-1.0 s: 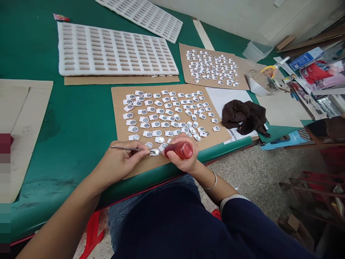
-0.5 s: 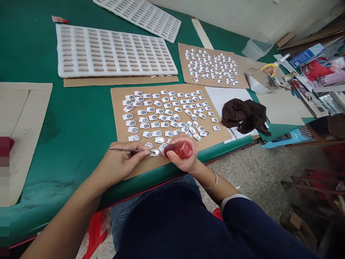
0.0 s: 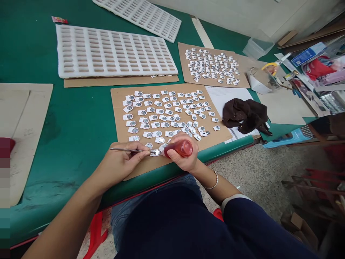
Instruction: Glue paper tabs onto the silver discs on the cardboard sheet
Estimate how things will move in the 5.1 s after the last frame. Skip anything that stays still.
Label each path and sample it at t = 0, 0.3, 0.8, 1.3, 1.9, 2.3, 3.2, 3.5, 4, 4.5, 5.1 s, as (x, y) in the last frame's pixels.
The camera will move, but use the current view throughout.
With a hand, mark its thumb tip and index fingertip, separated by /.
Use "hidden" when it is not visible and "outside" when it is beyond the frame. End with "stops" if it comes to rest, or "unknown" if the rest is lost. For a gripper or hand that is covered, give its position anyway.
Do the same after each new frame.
red squeeze glue bottle: (180, 148) (179, 149) (176, 151) (207, 124) (201, 114) (199, 117) (175, 131) stops
metal tweezers: (131, 150) (132, 150) (132, 150) (124, 156) (152, 163) (152, 173) (176, 179) stops
left hand: (151, 152)/(149, 154) (151, 152)/(149, 153) (151, 152)/(149, 154) (149, 154)/(148, 152) (163, 155)/(166, 150) (162, 161)/(167, 156) (171, 163)/(174, 160) stops
right hand: (167, 152)/(172, 145) (166, 154)/(172, 146) (163, 156)/(169, 146) (210, 119)/(201, 118) (195, 110)/(193, 108) (194, 112)/(193, 109) (159, 139)/(168, 130) stops

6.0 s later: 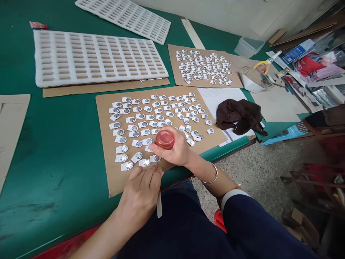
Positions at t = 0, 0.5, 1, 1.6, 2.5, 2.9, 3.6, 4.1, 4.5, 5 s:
red squeeze glue bottle: (164, 140) (163, 143) (184, 155) (182, 152) (181, 155) (181, 156) (183, 155) (181, 154) stops
metal tweezers: (159, 194) (158, 194) (135, 154) (133, 157) stops
left hand: (158, 175)/(164, 173) (158, 174)/(163, 175) (154, 157)/(151, 160) stops
right hand: (148, 148)/(158, 138) (147, 152)/(156, 140) (170, 157)/(178, 147) (168, 155)/(176, 147) (168, 158)/(175, 150) (168, 160)/(175, 151) (173, 157)/(179, 149) (169, 157)/(175, 150) (168, 158)/(174, 150) (166, 160)/(172, 151)

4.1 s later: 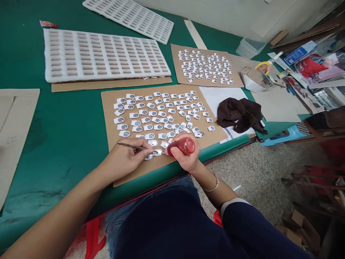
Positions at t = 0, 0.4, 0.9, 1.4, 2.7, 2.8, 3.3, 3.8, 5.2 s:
red squeeze glue bottle: (182, 146) (181, 147) (180, 147) (181, 147) (176, 112) (175, 112) (161, 121) (156, 124) (157, 121)
metal tweezers: (136, 147) (136, 147) (136, 147) (135, 146) (133, 151) (135, 152) (152, 172) (156, 174) (155, 173)
left hand: (155, 149)/(152, 153) (154, 149)/(152, 153) (156, 149)/(152, 152) (156, 149)/(152, 153) (148, 147)/(151, 144) (149, 148)/(152, 145) (151, 156)/(159, 153) stops
right hand: (171, 149)/(177, 143) (170, 150)/(176, 143) (168, 151)/(174, 143) (171, 150)/(176, 142) (165, 108)/(170, 105) (164, 109)/(169, 106) (145, 128)/(153, 119) (140, 130)/(149, 123) (142, 127)/(152, 120)

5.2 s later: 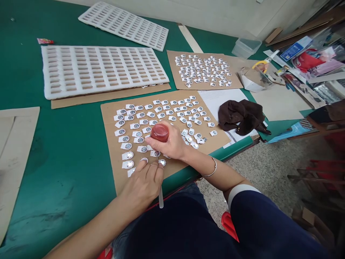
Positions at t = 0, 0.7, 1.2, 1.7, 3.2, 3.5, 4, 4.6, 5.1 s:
red squeeze glue bottle: (160, 133) (159, 134) (160, 133) (161, 132) (183, 147) (183, 147) (179, 147) stops
metal tweezers: (160, 188) (160, 187) (160, 187) (160, 187) (139, 150) (135, 151) stops
left hand: (156, 170)/(163, 165) (156, 169)/(163, 165) (156, 169)/(164, 164) (157, 170)/(164, 165) (154, 151)/(152, 156) stops
right hand: (145, 142)/(154, 133) (145, 142)/(153, 134) (144, 141)/(154, 133) (147, 140)/(155, 130) (169, 150)/(175, 142) (170, 150)/(176, 143) (166, 151)/(172, 144) (166, 154)/(172, 146) (166, 154)/(172, 146)

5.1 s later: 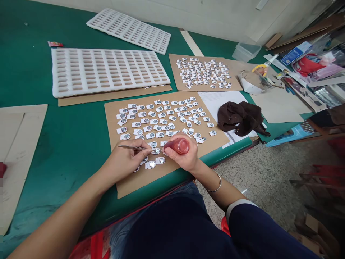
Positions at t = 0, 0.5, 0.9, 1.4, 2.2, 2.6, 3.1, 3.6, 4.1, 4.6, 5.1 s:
red squeeze glue bottle: (177, 146) (177, 146) (177, 146) (175, 147) (177, 144) (189, 105) (171, 108) (160, 119) (153, 126) stops
metal tweezers: (136, 148) (136, 148) (136, 148) (136, 148) (135, 147) (118, 147) (137, 160) (147, 170) (154, 174) stops
left hand: (154, 148)/(151, 152) (154, 148)/(151, 152) (154, 148)/(151, 152) (153, 149)/(151, 152) (153, 148)/(151, 151) (144, 145)/(143, 144) (148, 155)/(152, 149) (151, 158)/(158, 154) (150, 160)/(159, 155) stops
right hand: (165, 150)/(171, 143) (165, 150)/(171, 143) (165, 151)/(170, 144) (162, 152)/(168, 144) (165, 146)/(171, 142) (184, 97)/(180, 98) (158, 105)/(164, 104) (143, 125)/(153, 119) (137, 135)/(147, 128) stops

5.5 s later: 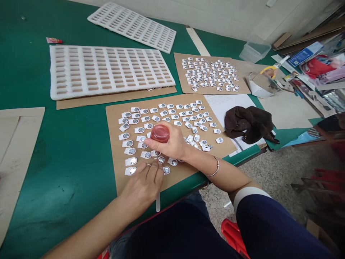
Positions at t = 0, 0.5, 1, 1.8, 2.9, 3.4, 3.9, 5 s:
red squeeze glue bottle: (160, 134) (161, 133) (161, 135) (183, 150) (182, 152) stops
metal tweezers: (158, 189) (158, 189) (157, 188) (137, 157) stops
left hand: (154, 173)/(164, 166) (155, 173)/(164, 166) (154, 172)/(163, 166) (154, 155)/(152, 158) stops
right hand: (143, 143)/(152, 134) (145, 141)/(154, 133) (146, 142)/(154, 133) (173, 153)/(179, 142) (171, 154)/(176, 147) (171, 154)/(176, 147) (171, 156)/(176, 148) (170, 157)/(175, 149)

